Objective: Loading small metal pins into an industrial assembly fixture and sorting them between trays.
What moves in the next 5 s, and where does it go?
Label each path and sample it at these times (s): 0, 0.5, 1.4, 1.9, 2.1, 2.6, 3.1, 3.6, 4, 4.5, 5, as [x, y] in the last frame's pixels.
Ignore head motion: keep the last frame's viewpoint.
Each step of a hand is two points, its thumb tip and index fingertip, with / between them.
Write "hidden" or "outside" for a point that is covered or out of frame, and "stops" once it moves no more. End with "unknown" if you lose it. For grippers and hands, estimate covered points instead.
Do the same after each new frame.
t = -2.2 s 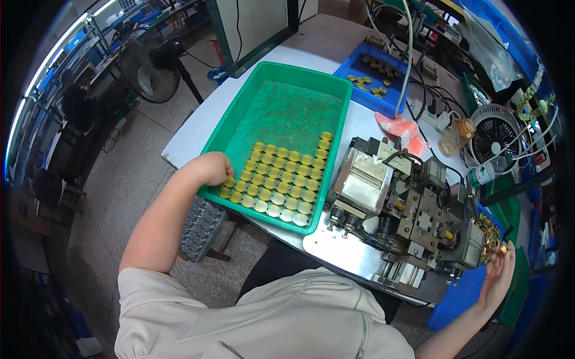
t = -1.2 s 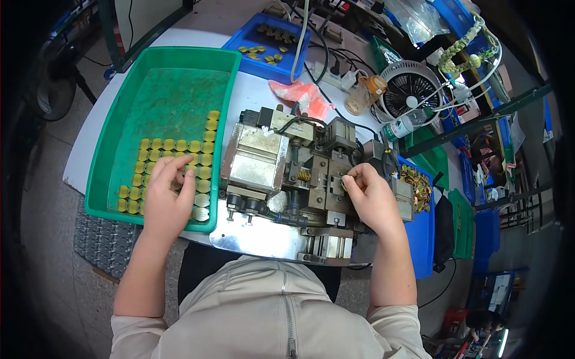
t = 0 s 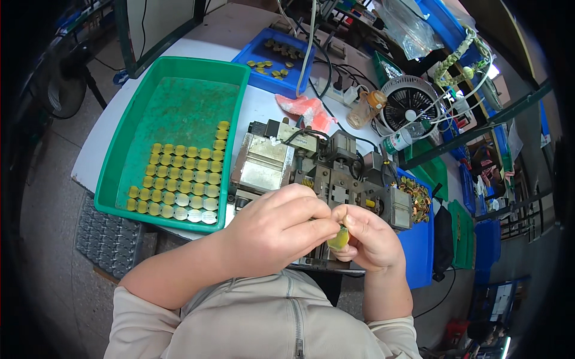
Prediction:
round brass cap: [338, 238] [336, 244] [343, 213] [349, 190] [346, 192] [345, 192] [343, 191] [339, 194] [346, 192] [354, 190] [165, 125]
round brass cap: hidden hidden hidden hidden hidden hidden hidden hidden hidden [406, 223] [420, 218]
left hand: [320, 234]/[334, 226] [324, 233]/[334, 227] [305, 221]/[320, 208] [203, 180]/[204, 166] [205, 181]/[207, 168] [208, 184]/[210, 173] [209, 185]/[211, 174] [222, 171]/[227, 156] [335, 194]/[339, 187] [341, 191]/[348, 182] [159, 120]/[167, 117]
right hand: [347, 217]/[331, 222] [345, 222]/[328, 228] [347, 200]/[341, 199] [353, 189]/[354, 191] [350, 191]/[353, 192] [346, 192]/[351, 192] [348, 195]/[350, 189] [352, 210]/[342, 194] [395, 201]/[394, 183] [403, 225]/[405, 218] [399, 224]/[403, 218]

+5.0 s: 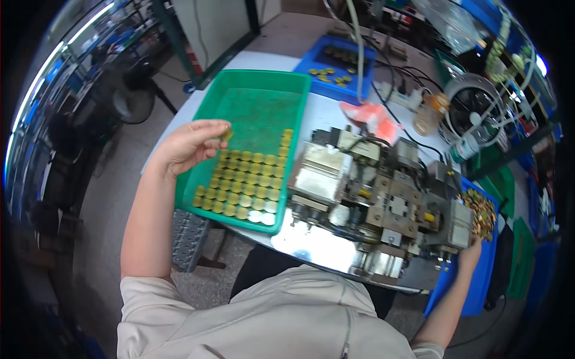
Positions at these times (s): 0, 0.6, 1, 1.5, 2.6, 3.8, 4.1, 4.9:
round brass cap: [226, 134] [206, 180] stops
round brass cap: [483, 236] [503, 228] [451, 204] [408, 197] [402, 200] [408, 207] [409, 207] [310, 133]
round brass cap: hidden hidden hidden hidden hidden hidden [477, 220] [492, 229]
left hand: [222, 129]/[230, 126] [200, 180]/[203, 179] [198, 178]/[196, 180] [256, 181]/[258, 174] [264, 189]/[266, 183] [393, 205]/[398, 197] [391, 204]/[397, 196] [301, 140]/[304, 125]
right hand: [462, 241]/[467, 235] [506, 233]/[504, 224] [453, 206]/[453, 196] [411, 198]/[414, 200] [403, 204]/[407, 200] [487, 235]/[491, 224] [474, 223]/[481, 218] [491, 231]/[494, 231]

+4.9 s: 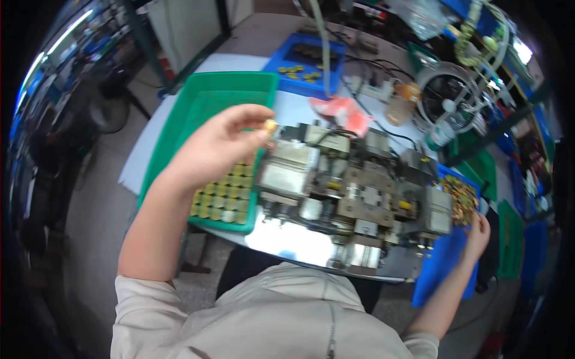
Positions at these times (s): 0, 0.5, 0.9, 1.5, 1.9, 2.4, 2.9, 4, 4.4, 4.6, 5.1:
round brass cap: [270, 128] [165, 188] hidden hidden hidden hidden [163, 204] stops
round brass cap: [475, 214] [476, 225] [482, 224] [482, 224] [483, 217] [472, 207] [415, 186] [383, 190] [376, 190] [375, 189] [380, 191]
left hand: [267, 137]/[270, 122] [162, 187]/[161, 186] [162, 196]/[160, 197] [161, 197]/[159, 199] [160, 201]/[162, 199] [163, 200]/[164, 198] [221, 180]/[223, 171] unknown
right hand: [475, 216]/[478, 215] [477, 225]/[477, 223] [481, 225]/[483, 222] [482, 226]/[483, 222] [486, 222]/[487, 213] [476, 212]/[479, 200] [428, 181]/[419, 176] [385, 189]/[389, 197] [379, 188]/[386, 196] stops

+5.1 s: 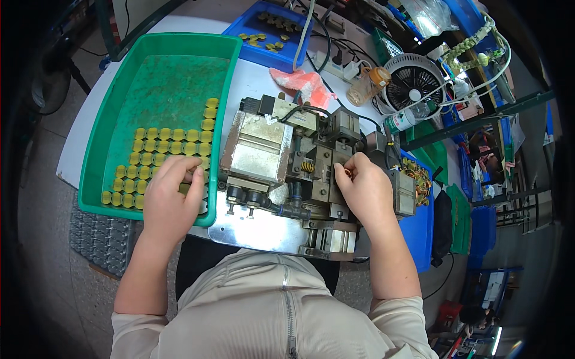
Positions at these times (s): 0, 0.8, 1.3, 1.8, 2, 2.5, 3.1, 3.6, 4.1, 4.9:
round brass cap: [347, 172] [340, 175] [341, 178] [338, 179] [340, 179] [287, 149] [189, 99] [109, 174] [111, 180] [109, 182]
round brass cap: hidden hidden hidden hidden [410, 204] [410, 204] [420, 206] [432, 208] [440, 204] [365, 171]
left hand: [197, 174]/[198, 164] [310, 169]/[321, 157] [331, 177]/[339, 166] [328, 176]/[334, 166] [329, 178]/[333, 168] [332, 177]/[333, 169] [182, 118]/[186, 107] [104, 176]/[105, 168] [104, 181]/[103, 175] [111, 180]/[112, 169]
right hand: [342, 170]/[351, 174] [353, 191]/[343, 174] [434, 206]/[434, 196] [407, 207]/[411, 203] [406, 203]/[409, 202] [404, 200]/[408, 202] [419, 205]/[413, 207] [421, 216]/[415, 211] [443, 205]/[439, 199] [366, 170]/[364, 165]

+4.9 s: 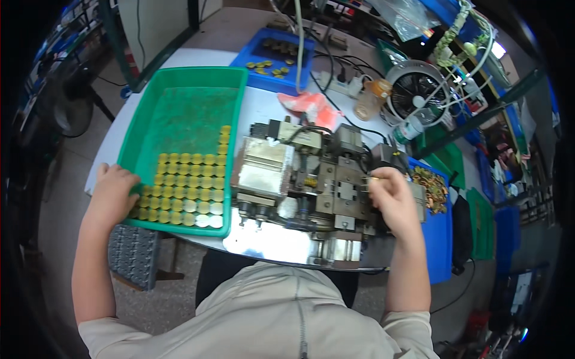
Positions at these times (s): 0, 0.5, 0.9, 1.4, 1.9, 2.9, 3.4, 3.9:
round brass cap: [371, 183] [361, 183] [357, 186] [354, 183] [353, 185] [347, 189] [357, 191] [358, 193]
left hand: [139, 197]/[140, 188] [219, 199]/[220, 187] [220, 200]/[222, 191] [221, 200]/[223, 192] [222, 201]/[223, 193] [327, 189]/[337, 177] [339, 192]/[346, 183] [338, 191]/[344, 182]
right hand: [372, 182]/[370, 177] [361, 186]/[363, 185] [357, 191]/[360, 188] [354, 189]/[359, 185] [353, 192]/[359, 186] [362, 202]/[352, 185] [441, 211]/[443, 203] [420, 205]/[428, 203]

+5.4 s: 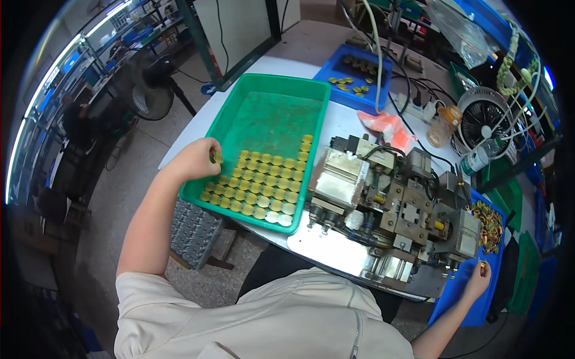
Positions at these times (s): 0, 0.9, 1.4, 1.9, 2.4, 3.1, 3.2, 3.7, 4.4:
round brass cap: [217, 157] [214, 174] stops
round brass cap: [482, 267] [485, 269] [494, 263] [454, 218] [420, 207] [414, 210] [411, 210] stops
left hand: [214, 165]/[218, 157] [209, 175]/[211, 169] [211, 180]/[213, 174] [215, 178]/[221, 167] [294, 199]/[296, 188] [294, 199]/[296, 191] [294, 200]/[296, 191] [373, 192]/[386, 183] [404, 214]/[406, 208]
right hand: [479, 263]/[483, 262] [482, 266]/[486, 266] [495, 261]/[497, 259] [459, 217]/[457, 208] [421, 206]/[425, 210] [419, 216]/[419, 209] [421, 220]/[415, 209] [420, 231]/[412, 212] [484, 254]/[487, 248]

